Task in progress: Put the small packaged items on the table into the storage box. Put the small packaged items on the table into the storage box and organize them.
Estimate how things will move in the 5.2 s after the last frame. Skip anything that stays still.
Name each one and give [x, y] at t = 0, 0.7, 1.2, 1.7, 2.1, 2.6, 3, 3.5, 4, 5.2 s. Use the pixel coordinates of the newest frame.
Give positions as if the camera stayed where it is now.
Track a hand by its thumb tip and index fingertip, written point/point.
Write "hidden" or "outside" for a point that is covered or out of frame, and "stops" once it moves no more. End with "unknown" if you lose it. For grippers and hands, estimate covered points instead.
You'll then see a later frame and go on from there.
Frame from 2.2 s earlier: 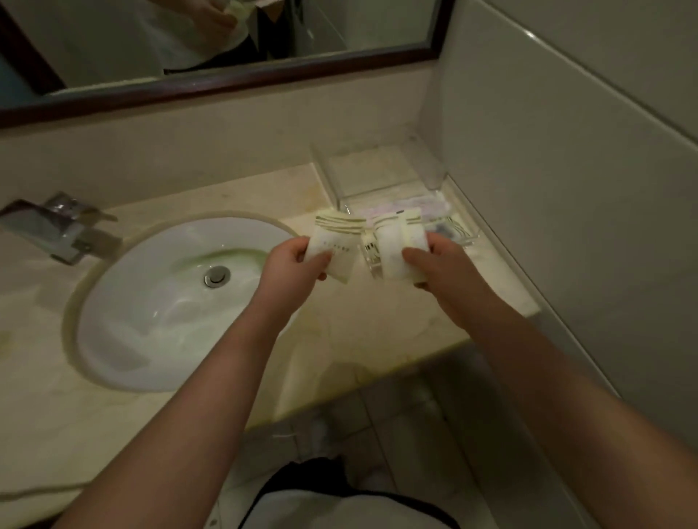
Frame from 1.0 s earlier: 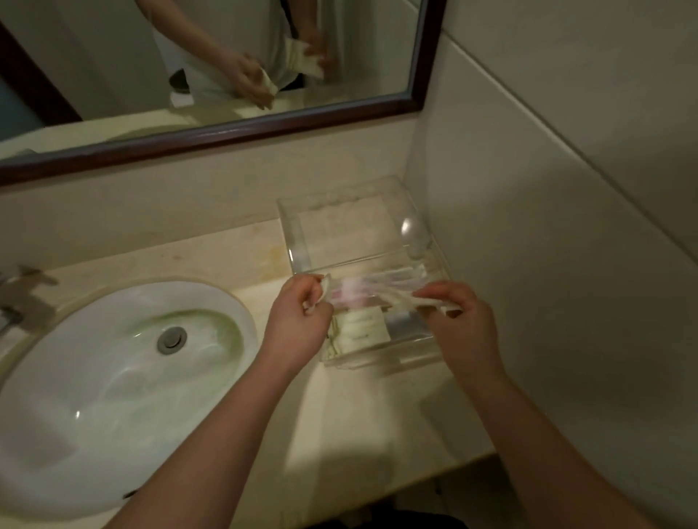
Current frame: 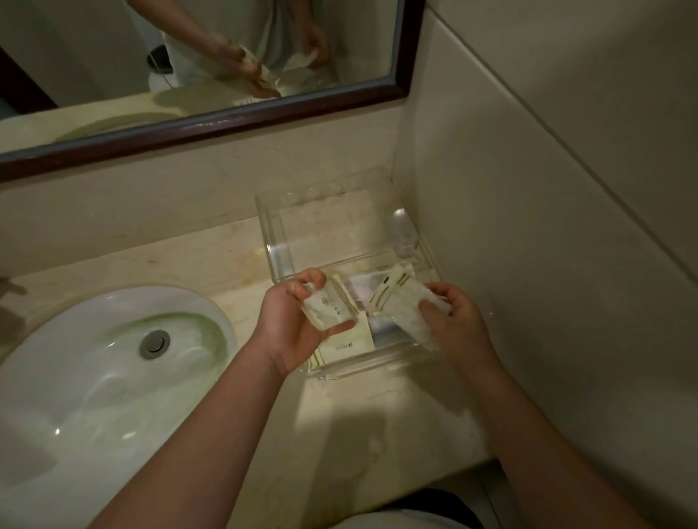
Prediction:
cream striped square sachet: [409, 304] [405, 328] [405, 328] [405, 328] hidden hidden hidden hidden hidden hidden
cream striped square sachet: [328, 304] [339, 285] [390, 295] [408, 277] [391, 326] hidden hidden hidden hidden hidden
left hand: [318, 296]/[330, 285] [348, 294]/[359, 296] [380, 301]/[377, 305] [361, 303]/[366, 294] [302, 319]/[316, 314] [256, 349]/[272, 339] outside outside outside outside
right hand: [422, 302]/[422, 290] [402, 296]/[408, 280] [411, 295]/[406, 289] [423, 269]/[414, 272] [398, 309]/[387, 299] [329, 325]/[328, 318] outside outside outside outside

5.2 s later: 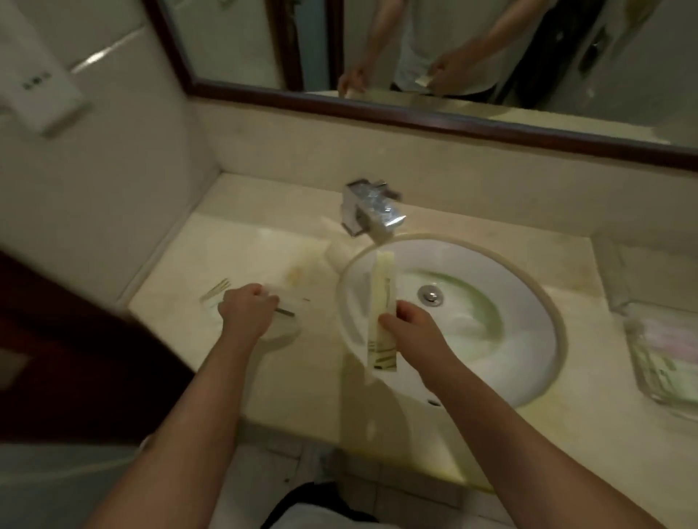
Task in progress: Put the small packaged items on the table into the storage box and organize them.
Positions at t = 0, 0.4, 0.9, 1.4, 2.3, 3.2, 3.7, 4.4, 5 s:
cream striped square sachet: [218, 297] [220, 289] [391, 270] outside outside outside outside stops
small clear packet with white contents and dark stripe: [285, 313] [250, 314] [397, 300] outside outside outside outside outside outside
long narrow cream packet: [383, 311] [329, 294] [437, 302] outside outside outside outside outside outside
left hand: [276, 295]/[270, 301] [233, 295]/[230, 303] [384, 294]/[380, 296] [664, 364]/[652, 365] [682, 350]/outside outside outside [685, 330]/outside [690, 335]/outside
right hand: [385, 320]/[376, 321] [328, 300]/[317, 295] [431, 299]/[420, 293] outside outside outside outside outside outside

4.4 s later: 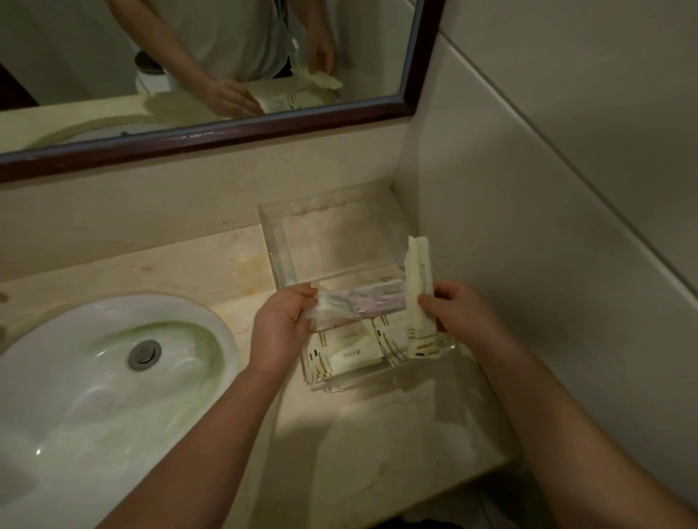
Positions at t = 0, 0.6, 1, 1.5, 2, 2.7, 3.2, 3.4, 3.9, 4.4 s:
long narrow cream packet: [420, 297] [376, 282] [345, 298] [350, 309] [349, 296] stops
clear acrylic storage box drawer: [371, 333] [371, 333] [371, 333] [371, 333] [371, 329] [362, 316] [358, 314] [355, 304] [353, 286] [347, 270]
left hand: [306, 310]/[313, 304] [309, 315]/[320, 294] [316, 290]/[319, 292] [314, 310]/[313, 311] [314, 336]/[303, 339] [316, 335]/[313, 319] [337, 363]/[305, 324] [339, 349]/[303, 313] [326, 310]/[280, 301] [337, 312]/[281, 292]
right hand: [420, 298]/[412, 294] [389, 284]/[379, 276] [362, 289]/[357, 288] [366, 296]/[368, 295] [433, 326]/[447, 319] [426, 319]/[428, 316] [399, 317]/[432, 299] [398, 296]/[427, 282] [387, 281]/[427, 269] [381, 290]/[417, 260]

